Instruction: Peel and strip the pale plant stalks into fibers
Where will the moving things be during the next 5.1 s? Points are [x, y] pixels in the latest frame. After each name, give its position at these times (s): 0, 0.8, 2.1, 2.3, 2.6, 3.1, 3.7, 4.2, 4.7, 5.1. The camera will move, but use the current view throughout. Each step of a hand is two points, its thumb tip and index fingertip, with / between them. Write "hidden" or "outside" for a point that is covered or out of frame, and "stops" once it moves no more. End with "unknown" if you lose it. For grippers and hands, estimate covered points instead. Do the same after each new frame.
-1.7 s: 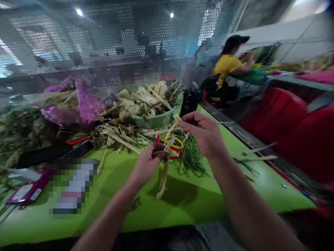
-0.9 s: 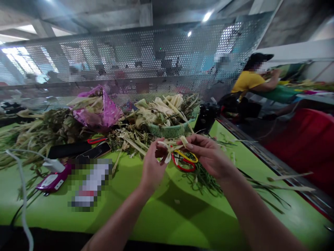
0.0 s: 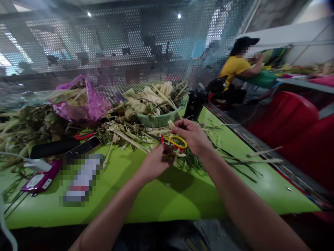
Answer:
bundle of pale stalk strips: [172, 143] [162, 134] [161, 140] [161, 140] [161, 140] [161, 141] [161, 140] [162, 143] [161, 140] [162, 143]
left hand: [173, 160]/[173, 153] [161, 144]/[156, 145] [166, 146]/[163, 139] [164, 143]/[164, 139] [164, 142]/[163, 140] [166, 143]/[163, 141] [160, 141]/[160, 142] [163, 143]/[163, 145] stops
right hand: [172, 129]/[174, 128] [171, 132]/[172, 131] [169, 137]/[167, 138] [168, 137]/[168, 139] [166, 139]/[167, 142] [166, 142]/[168, 144] [163, 143]/[170, 146] [162, 140]/[162, 139] [165, 139]/[165, 140] [164, 138]/[168, 136]

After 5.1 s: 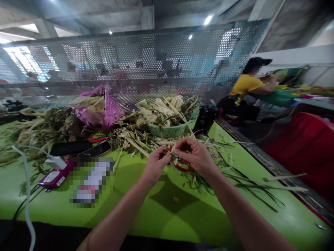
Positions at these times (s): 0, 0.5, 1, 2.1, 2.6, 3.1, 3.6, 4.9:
bundle of pale stalk strips: [173, 154] [169, 150] [169, 149] [166, 150] [161, 149] [150, 147] [153, 150] [142, 146]
thin green string: hidden hidden hidden hidden hidden [205, 175] [205, 175] [241, 144]
left hand: [172, 154]/[172, 155] [170, 149]/[168, 152] [168, 153]/[168, 153] [166, 151]/[164, 152] [162, 149]/[159, 150] [151, 145]/[149, 144] [154, 147]/[153, 146] [141, 142]/[141, 140]
right hand: [175, 150]/[178, 148] [170, 152]/[171, 151] [170, 153]/[170, 143] [171, 149]/[171, 148] [169, 150]/[169, 150] [206, 177]/[204, 177] [204, 175]/[206, 173] [249, 142]/[253, 137]

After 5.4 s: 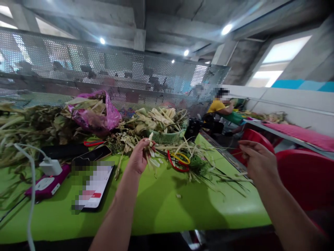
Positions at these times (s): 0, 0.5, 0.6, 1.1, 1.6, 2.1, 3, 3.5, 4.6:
bundle of pale stalk strips: [151, 147] [151, 148] [153, 149] [156, 148] [158, 147] [158, 149] [164, 150] [161, 149] [161, 149]
thin green string: [232, 147] [208, 147] [204, 147] [162, 147] [164, 145] [163, 146] hidden hidden hidden
left hand: [150, 141]/[148, 142] [151, 143]/[149, 143] [154, 144]/[151, 144] [156, 144]/[154, 144] [158, 144]/[156, 144] [156, 143]/[156, 144] [164, 148]/[161, 150] [162, 146]/[159, 147] [162, 148]/[159, 150]

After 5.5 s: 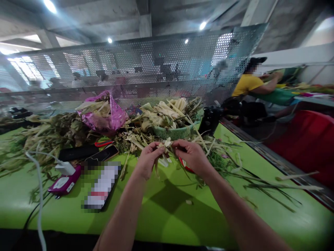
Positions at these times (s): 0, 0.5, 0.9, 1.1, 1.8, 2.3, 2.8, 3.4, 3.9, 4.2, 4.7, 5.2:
bundle of pale stalk strips: [165, 149] [162, 148] [162, 154] [163, 152] [163, 150] [164, 153] [169, 153] [164, 150] [168, 156] [171, 157] [164, 150] [165, 156]
thin green string: [170, 148] [170, 146] [181, 143] [181, 141] hidden hidden hidden hidden hidden hidden hidden hidden
left hand: [165, 148]/[163, 147] [162, 146]/[160, 144] [162, 154]/[164, 151] [162, 150]/[162, 149] [163, 148]/[161, 147] [162, 150]/[163, 149] [169, 154]/[170, 153] [163, 149]/[161, 146] [164, 156]/[168, 155] [172, 158]/[170, 154] [164, 148]/[162, 145] [164, 155]/[167, 155]
right hand: [173, 149]/[172, 150] [174, 146]/[174, 148] [195, 132]/[192, 131] [194, 135]/[193, 132] [167, 151]/[166, 150] [168, 156]/[167, 159] [173, 149]/[174, 150] [169, 153]/[168, 155] [170, 153]/[171, 158] [173, 150]/[175, 150] [168, 153]/[166, 154] [169, 155]/[169, 160]

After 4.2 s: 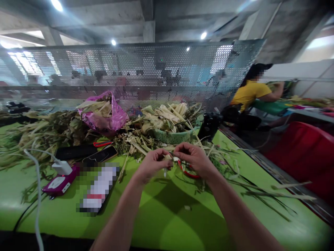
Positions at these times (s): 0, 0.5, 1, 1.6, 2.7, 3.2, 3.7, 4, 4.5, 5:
bundle of pale stalk strips: [171, 161] [165, 154] [166, 160] [166, 153] [170, 156] [171, 159] [169, 157] stops
left hand: [173, 162]/[171, 158] [165, 151]/[163, 149] [164, 159]/[167, 159] [167, 152]/[165, 150] [163, 151]/[166, 147] [167, 155]/[166, 161] [168, 151]/[165, 151] [169, 152]/[169, 156] [170, 155]/[170, 155] [167, 153]/[169, 155]
right hand: [174, 154]/[175, 154] [169, 156]/[167, 158] [170, 159]/[169, 164] [170, 154]/[169, 155] [175, 151]/[175, 153] [176, 150]/[174, 151] [172, 152]/[172, 155] [172, 152]/[171, 154] [171, 152]/[171, 156] [171, 150]/[173, 156]

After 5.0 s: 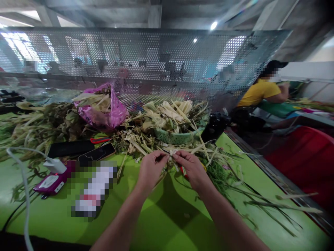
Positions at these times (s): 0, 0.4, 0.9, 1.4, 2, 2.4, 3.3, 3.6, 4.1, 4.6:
bundle of pale stalk strips: [171, 159] [170, 159] [166, 168] [167, 174] [167, 174] [171, 178] [174, 180] [173, 180] [168, 178] [168, 173]
thin green string: hidden hidden [168, 155] [170, 159] [173, 156] [171, 160] [170, 163] [170, 164] hidden hidden
left hand: [169, 156]/[170, 158] [168, 158]/[172, 157] [166, 156]/[167, 159] [168, 165]/[168, 162] [167, 164]/[168, 162] [167, 166]/[168, 165] [168, 165]/[168, 162] [167, 165]/[167, 162] [167, 167]/[167, 163] [164, 162]/[169, 160]
right hand: [174, 154]/[175, 160] [172, 155]/[175, 163] [171, 163]/[170, 165] [176, 160]/[175, 162] [180, 157]/[180, 160] [176, 160]/[176, 162] [177, 164]/[173, 166] [176, 167]/[173, 168] [172, 169]/[170, 163] [173, 166]/[169, 159]

